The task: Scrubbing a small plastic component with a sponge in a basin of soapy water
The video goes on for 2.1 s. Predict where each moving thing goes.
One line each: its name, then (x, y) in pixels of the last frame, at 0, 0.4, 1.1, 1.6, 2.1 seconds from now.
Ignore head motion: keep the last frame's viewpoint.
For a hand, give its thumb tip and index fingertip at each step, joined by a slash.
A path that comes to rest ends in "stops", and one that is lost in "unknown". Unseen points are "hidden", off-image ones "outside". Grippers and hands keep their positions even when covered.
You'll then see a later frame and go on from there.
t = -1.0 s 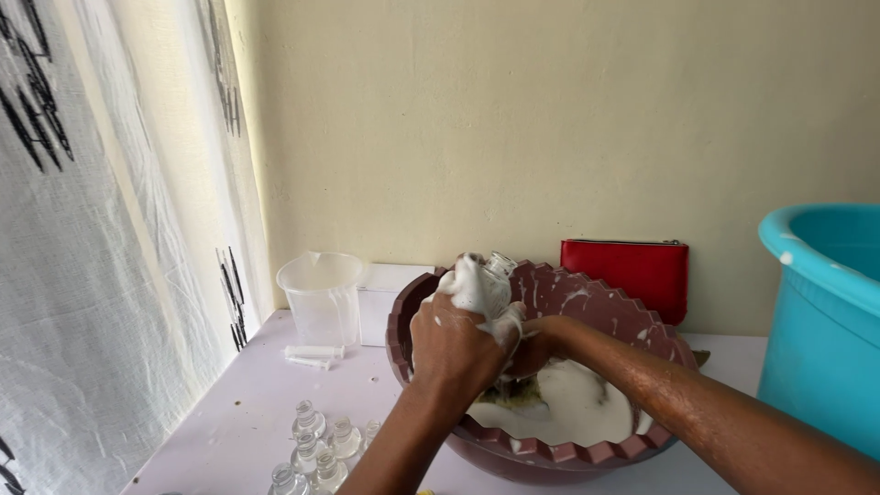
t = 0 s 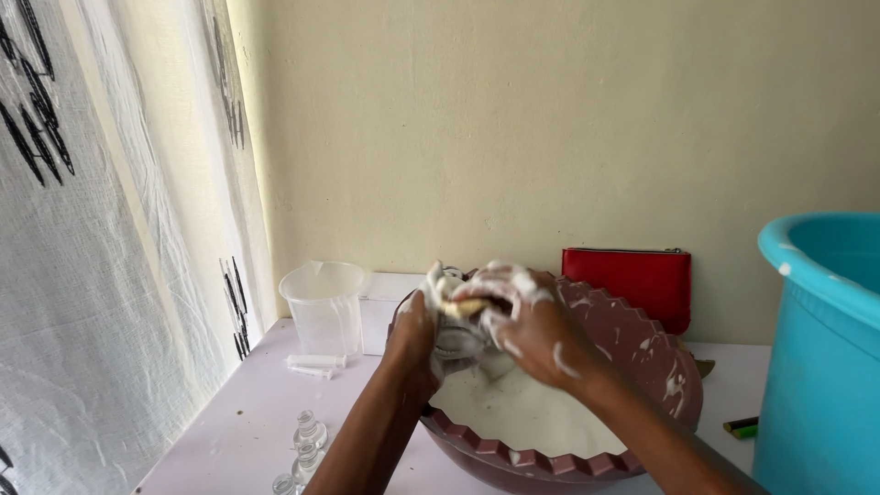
small clear plastic bottle: (461, 334) (488, 339) (509, 331) (495, 333) (482, 311)
yellow and green sponge: (470, 305) (506, 298) (542, 299) (511, 309) (513, 351)
left hand: (430, 285)/(442, 306) (467, 297)/(497, 303) (495, 272)/(527, 295) (456, 294)/(502, 314) (470, 273)/(492, 296)
right hand: (496, 316)/(472, 295) (531, 319)/(520, 288) (543, 309)/(544, 278) (490, 371)/(512, 291) (531, 362)/(504, 330)

